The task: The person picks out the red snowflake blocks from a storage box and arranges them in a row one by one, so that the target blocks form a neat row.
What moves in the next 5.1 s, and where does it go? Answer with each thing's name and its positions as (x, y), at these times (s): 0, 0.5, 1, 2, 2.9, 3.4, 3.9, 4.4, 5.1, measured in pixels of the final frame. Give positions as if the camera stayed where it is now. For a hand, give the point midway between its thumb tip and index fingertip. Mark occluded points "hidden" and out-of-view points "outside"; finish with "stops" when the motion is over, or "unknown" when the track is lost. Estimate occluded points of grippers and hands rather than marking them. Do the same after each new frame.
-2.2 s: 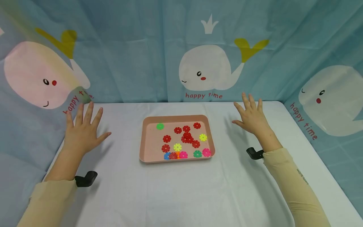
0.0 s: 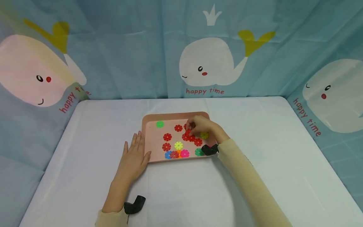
red snowflake block: (189, 133) (189, 132) (208, 125) (217, 130) stops
left hand: (141, 144) (139, 138) (141, 139) unknown
right hand: (184, 133) (187, 130) (207, 125) (216, 126) (216, 124) (201, 126) (188, 134) (185, 137) (185, 138)

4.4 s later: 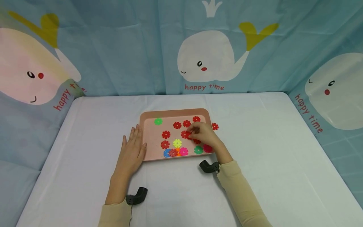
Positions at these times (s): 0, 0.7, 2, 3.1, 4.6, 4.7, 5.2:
red snowflake block: (189, 136) (189, 136) (188, 137) (194, 127) (211, 121) (213, 121) (223, 122)
right hand: (184, 135) (184, 136) (183, 136) (191, 125) (209, 120) (212, 119) (221, 120)

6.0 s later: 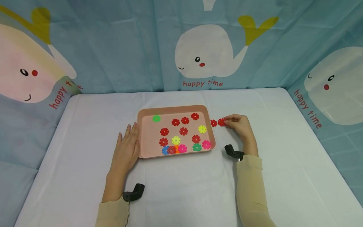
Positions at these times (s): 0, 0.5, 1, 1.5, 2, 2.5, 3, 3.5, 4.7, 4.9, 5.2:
red snowflake block: (171, 150) (171, 150) (171, 150) (171, 150) (171, 150) (171, 150) (171, 150) (171, 150) (175, 145) (179, 140) (185, 134)
right hand: (222, 120) (223, 121) (225, 120) (217, 117) (194, 124) (174, 137) (167, 147) (167, 151) (171, 145) (176, 139) (181, 133)

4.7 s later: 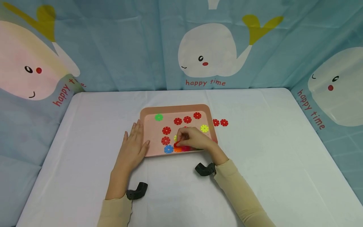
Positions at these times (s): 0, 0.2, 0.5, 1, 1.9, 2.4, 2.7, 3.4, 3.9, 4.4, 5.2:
red snowflake block: (177, 144) (181, 139) (188, 133) (199, 126) (215, 120) (228, 118) (233, 119) (234, 122) stops
right hand: (173, 144) (178, 138) (183, 132) (195, 124) (212, 118) (226, 115) (231, 117) (233, 120) (231, 120) (233, 120) (219, 116)

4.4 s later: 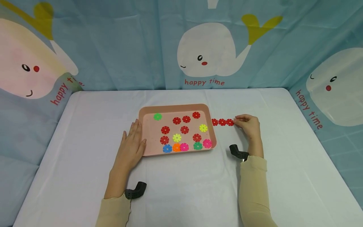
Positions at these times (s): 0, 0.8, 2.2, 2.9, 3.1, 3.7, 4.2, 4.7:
red snowflake block: (197, 137) (197, 137) (196, 138) (195, 140) (195, 142) (196, 134) (198, 129) (209, 123)
right hand: (232, 119) (218, 116) (191, 139) (191, 143) (191, 144) (191, 138) (193, 131) (205, 123)

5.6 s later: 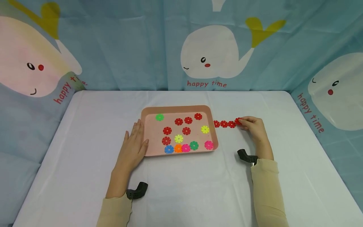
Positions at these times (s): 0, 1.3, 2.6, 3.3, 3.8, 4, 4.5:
right hand: (236, 120) (240, 126) (237, 120) (216, 120) (196, 126) (189, 126) (184, 129)

